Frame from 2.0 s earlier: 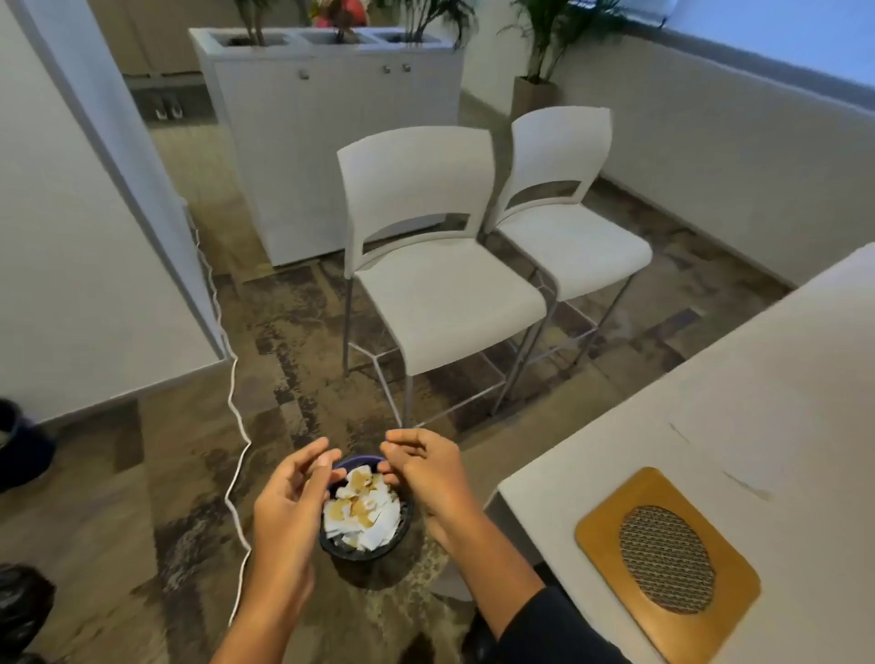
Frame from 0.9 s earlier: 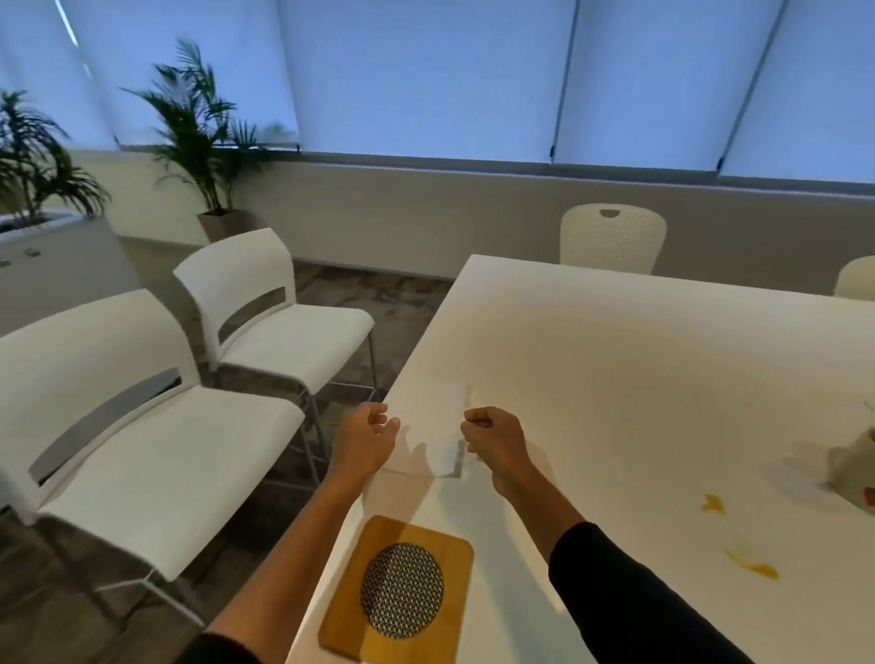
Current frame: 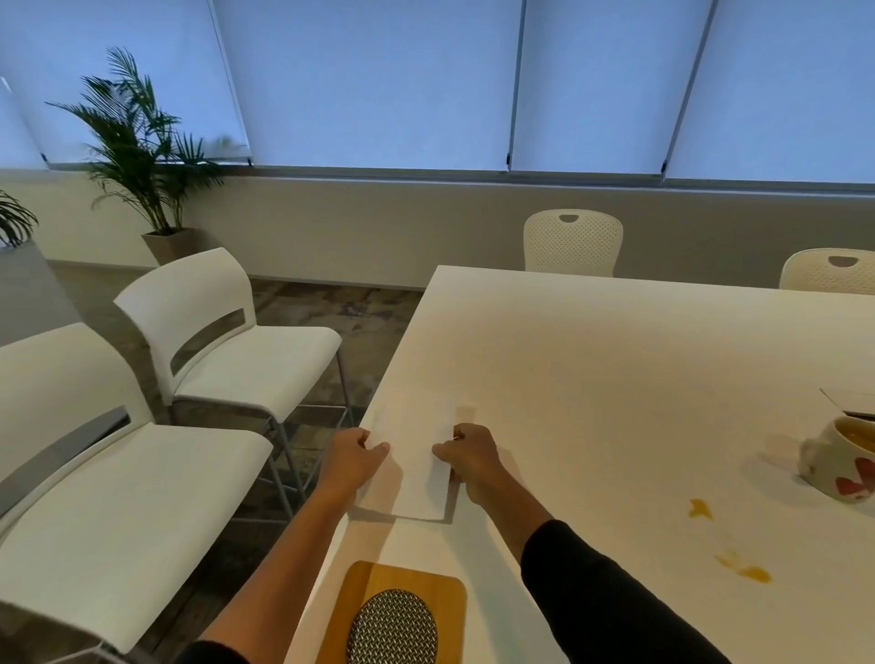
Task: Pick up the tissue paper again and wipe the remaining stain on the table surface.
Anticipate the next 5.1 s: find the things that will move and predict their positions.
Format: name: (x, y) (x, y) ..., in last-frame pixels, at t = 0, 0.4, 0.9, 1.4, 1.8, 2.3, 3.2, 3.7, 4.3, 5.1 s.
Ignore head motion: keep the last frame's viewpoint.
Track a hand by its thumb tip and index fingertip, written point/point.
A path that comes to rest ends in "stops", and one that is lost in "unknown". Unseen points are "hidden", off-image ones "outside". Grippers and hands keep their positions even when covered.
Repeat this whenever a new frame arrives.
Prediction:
white tissue paper: (409, 463) (478, 451) (610, 469) (701, 469) (698, 408) (681, 488) (735, 574) (751, 599) (757, 594) (797, 558)
left hand: (387, 441)/(377, 448) (450, 443)/(436, 432) (574, 462)/(588, 454) (686, 439)/(661, 406) (683, 410)/(693, 402) (675, 491)/(697, 474) (721, 572)/(755, 547) (734, 608)/(766, 581) (752, 636)/(787, 609) (766, 536)/(769, 521)
right hand: (437, 455)/(443, 450) (516, 463)/(512, 439) (672, 474)/(652, 467) (720, 446)/(717, 405) (719, 415)/(715, 407) (725, 487)/(696, 476) (787, 572)/(744, 551) (810, 608)/(764, 586) (837, 628)/(778, 608) (852, 537)/(811, 507)

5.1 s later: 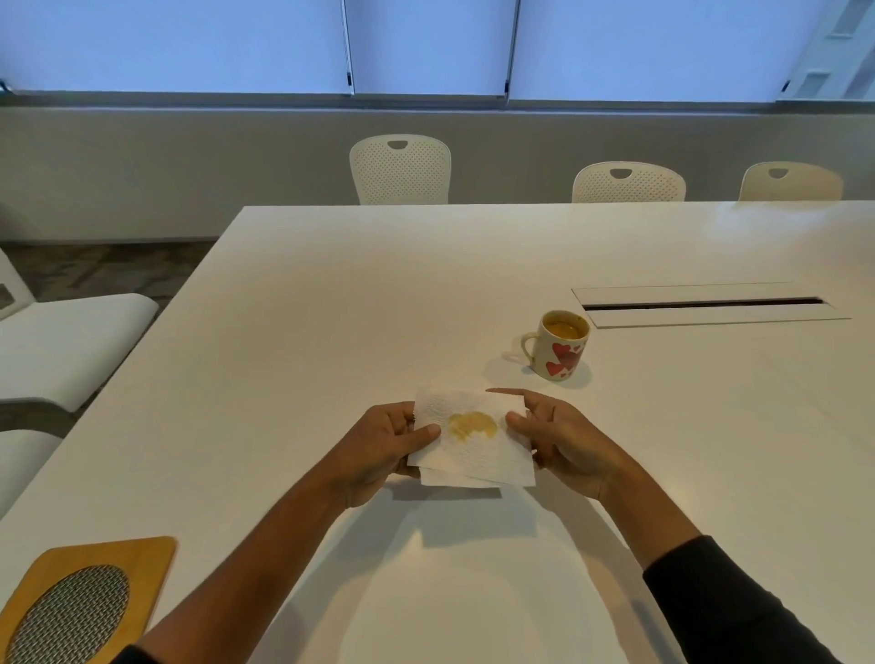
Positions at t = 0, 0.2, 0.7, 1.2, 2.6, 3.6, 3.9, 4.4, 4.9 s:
white tissue paper: (472, 438) (469, 433) (455, 416) (437, 343) (444, 486) (446, 544) (407, 525) (306, 537) outside
left hand: (438, 427)/(448, 414) (431, 426)/(442, 403) (426, 387)/(440, 397) (417, 339)/(426, 334) (414, 489)/(445, 474) (395, 510)/(414, 495) (398, 515)/(383, 466) (226, 585)/(252, 497) outside
right hand: (502, 413)/(488, 393) (501, 427)/(490, 406) (483, 401)/(477, 396) (457, 345)/(450, 338) (474, 490)/(447, 469) (464, 528)/(443, 506) (418, 506)/(406, 488) (292, 556)/(307, 498) outside/(19, 600)

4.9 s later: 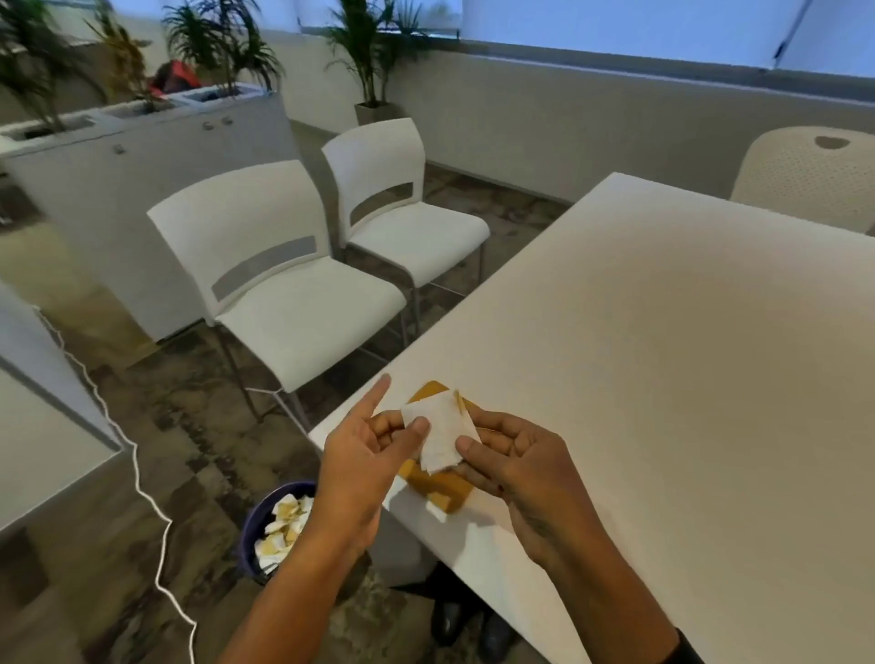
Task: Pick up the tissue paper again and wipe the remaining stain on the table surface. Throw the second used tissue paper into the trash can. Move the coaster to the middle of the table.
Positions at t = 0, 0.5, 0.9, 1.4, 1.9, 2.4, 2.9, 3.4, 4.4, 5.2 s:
white tissue paper: (439, 429) (222, 413) (203, 459) (237, 484) (262, 511) hidden hidden hidden hidden hidden
square wooden coaster with mesh center: (437, 478) (437, 478) (437, 478) (437, 478) (437, 478) (437, 478) (437, 478) (446, 441) (452, 441) (678, 441)
left hand: (425, 425)/(388, 375) (207, 420)/(179, 402) (201, 472)/(195, 465) (233, 493)/(219, 492) (241, 529)/(233, 537) (198, 453)/(192, 453) (297, 385)/(285, 374) (412, 400)/(404, 389) (405, 396)/(406, 417) (625, 393)/(626, 408)
right hand: (456, 438)/(465, 413) (245, 415)/(248, 416) (226, 459)/(226, 459) (256, 491)/(260, 480) (285, 514)/(288, 511) (214, 429)/(212, 428) (310, 374)/(307, 361) (443, 434)/(463, 395) (450, 506)/(515, 407) (708, 524)/(778, 410)

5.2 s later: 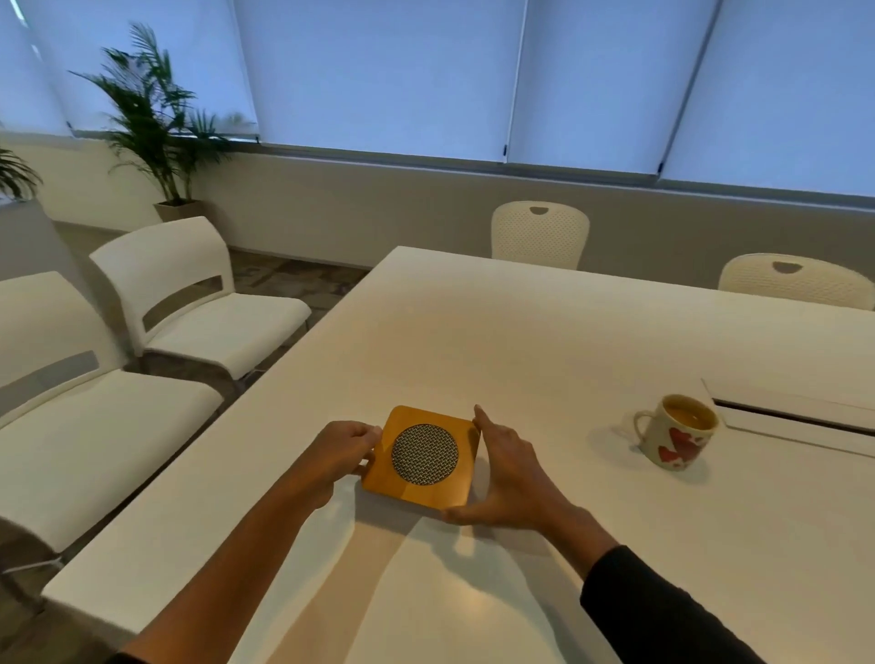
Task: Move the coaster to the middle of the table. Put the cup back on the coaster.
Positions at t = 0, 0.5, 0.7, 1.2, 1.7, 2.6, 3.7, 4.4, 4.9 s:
square wooden coaster with mesh center: (424, 455) (519, 458) (526, 464) (524, 471) stops
white mug with red hearts: (678, 431) (678, 431) (678, 431) (678, 431) (678, 431) (673, 436) (622, 407) (537, 433) (536, 447)
left hand: (377, 428)/(385, 441) (479, 433)/(478, 441) (489, 440)/(486, 447) (489, 449)/(484, 450) (501, 430)/(490, 410) (647, 419)/(643, 400) (596, 392)/(602, 385) (507, 422)/(517, 410) (506, 433)/(518, 421)
right hand: (441, 515)/(479, 407) (546, 509)/(569, 412) (558, 517)/(574, 417) (562, 522)/(568, 426) (582, 489)/(590, 428) (670, 445)/(698, 407) (618, 414)/(647, 377) (529, 441)/(559, 400) (527, 457)/(556, 416)

